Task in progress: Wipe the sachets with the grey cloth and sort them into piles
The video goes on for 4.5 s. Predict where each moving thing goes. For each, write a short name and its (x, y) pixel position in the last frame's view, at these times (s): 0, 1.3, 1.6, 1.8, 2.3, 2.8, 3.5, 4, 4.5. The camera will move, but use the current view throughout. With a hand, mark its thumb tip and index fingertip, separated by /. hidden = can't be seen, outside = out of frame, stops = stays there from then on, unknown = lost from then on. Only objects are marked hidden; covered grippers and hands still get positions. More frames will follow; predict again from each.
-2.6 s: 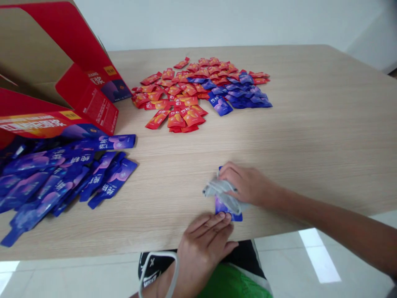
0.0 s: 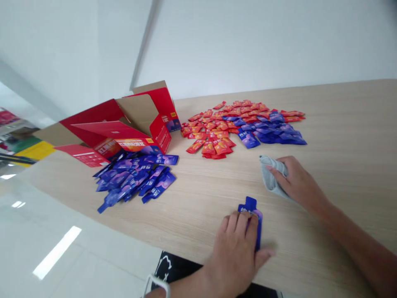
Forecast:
grey cloth: (273, 175) (265, 189) (265, 189) (265, 189) (259, 200) (257, 199) (281, 194) (290, 188) (290, 187)
blue-purple sachet: (251, 222) (109, 166) (116, 170) hidden hidden hidden hidden hidden hidden
blue-purple sachet: (249, 139) (249, 139) (249, 139) (249, 139) (249, 139) (245, 132) (251, 153) (261, 217) (256, 218)
left hand: (277, 255)/(260, 215) (122, 167)/(121, 158) (130, 173)/(129, 162) (127, 173)/(128, 165) (227, 186)/(219, 191) (257, 147)/(257, 141) (247, 158)/(252, 153) (243, 230)/(257, 224) (272, 266)/(274, 236)
right hand: (271, 169)/(274, 164) (263, 180)/(261, 178) unknown

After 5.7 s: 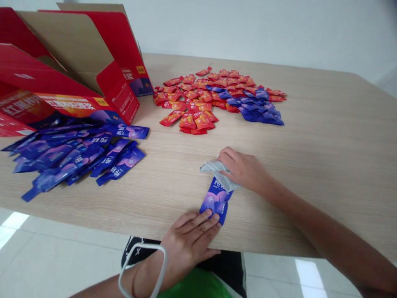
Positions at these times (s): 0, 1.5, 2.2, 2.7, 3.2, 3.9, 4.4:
grey cloth: (220, 174) (221, 171) (203, 216) (206, 208) (207, 207) (205, 221) (210, 204)
blue-purple sachet: (217, 199) (216, 198) (217, 189) (216, 187) (216, 186) (217, 191) (218, 188)
right hand: (219, 174)/(219, 167) (223, 171)/(220, 165) (214, 202)/(207, 200) (217, 196)/(210, 192) (217, 197)/(210, 193) (215, 210)/(208, 208) (219, 195)/(213, 191)

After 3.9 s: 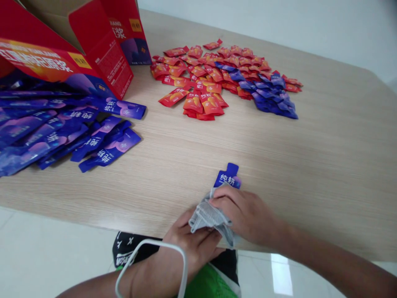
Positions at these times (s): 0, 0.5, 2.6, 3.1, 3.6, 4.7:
grey cloth: (211, 219) (218, 201) (255, 160) hidden hidden (249, 172)
blue-purple sachet: (226, 186) (227, 183) outside outside hidden hidden
left hand: (226, 244)/(226, 229) (227, 245)/(228, 229) outside (15, 107)/outside (140, 167)/(149, 160) (263, 99)/(263, 90)
right hand: (223, 207)/(215, 204) (229, 191)/(221, 186) (255, 155)/(252, 148) unknown

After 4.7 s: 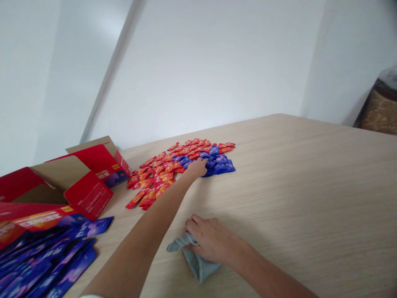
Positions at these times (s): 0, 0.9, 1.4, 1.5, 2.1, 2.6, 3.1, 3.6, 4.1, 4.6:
grey cloth: (195, 255) (201, 249) (218, 225) (218, 226) (213, 222) outside (159, 273) (169, 259) (172, 256) (173, 253)
blue-purple sachet: (205, 166) (191, 167) outside outside outside outside outside outside outside outside
left hand: (207, 169)/(205, 163) (198, 176)/(197, 171) outside outside outside outside outside outside outside outside
right hand: (186, 252)/(188, 234) (192, 243)/(195, 231) (206, 219)/(211, 214) (206, 219)/(211, 215) (204, 215)/(209, 210) outside/(151, 291) (158, 275)/(157, 260) (170, 258)/(166, 246) (174, 254)/(170, 245) (174, 252)/(171, 243)

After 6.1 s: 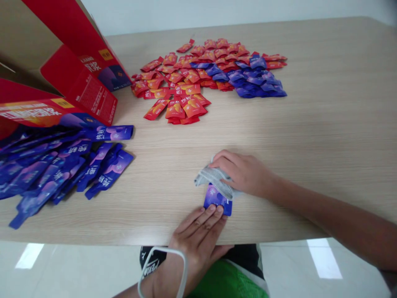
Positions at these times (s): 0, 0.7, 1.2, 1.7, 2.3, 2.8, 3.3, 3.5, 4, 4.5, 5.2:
grey cloth: (215, 180) (213, 181) (243, 140) (240, 151) (243, 153) (242, 153) (241, 153) (240, 154) (235, 165) stops
blue-purple sachet: (219, 195) (219, 194) (225, 192) (224, 187) outside outside outside hidden hidden hidden hidden
left hand: (231, 244)/(229, 220) (231, 242)/(229, 219) (222, 207)/(219, 185) (228, 206)/(220, 181) outside (4, 159)/outside (6, 161)/outside outside (223, 163)/(213, 170) (245, 100)/(245, 91) (239, 100)/(241, 90)
right hand: (219, 175)/(211, 169) (217, 174)/(211, 167) (244, 135)/(241, 126) (239, 147)/(236, 136) (240, 147)/(238, 138) unknown

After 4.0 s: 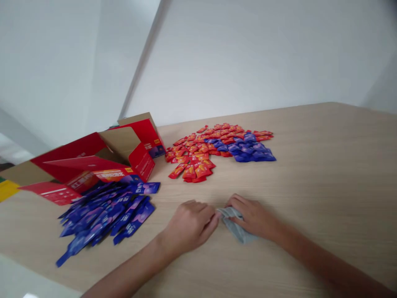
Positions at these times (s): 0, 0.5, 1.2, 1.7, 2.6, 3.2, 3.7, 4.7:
grey cloth: (236, 223) (234, 224) (234, 224) (243, 213) (248, 205) (217, 278) (214, 258) (220, 219)
blue-purple sachet: hidden (242, 154) (238, 155) (245, 185) (221, 251) (219, 242) (216, 251) (217, 250)
left hand: (217, 218)/(211, 224) (244, 164)/(242, 157) (238, 163)/(239, 156) (225, 195)/(240, 184) outside/(237, 284) outside/(229, 295) outside outside/(229, 295)
right hand: (230, 216)/(227, 211) (227, 222)/(225, 209) (227, 221)/(227, 208) (235, 207)/(234, 199) (241, 198)/(241, 194) (220, 266)/(214, 260) (216, 251)/(211, 242) (221, 215)/(218, 207)

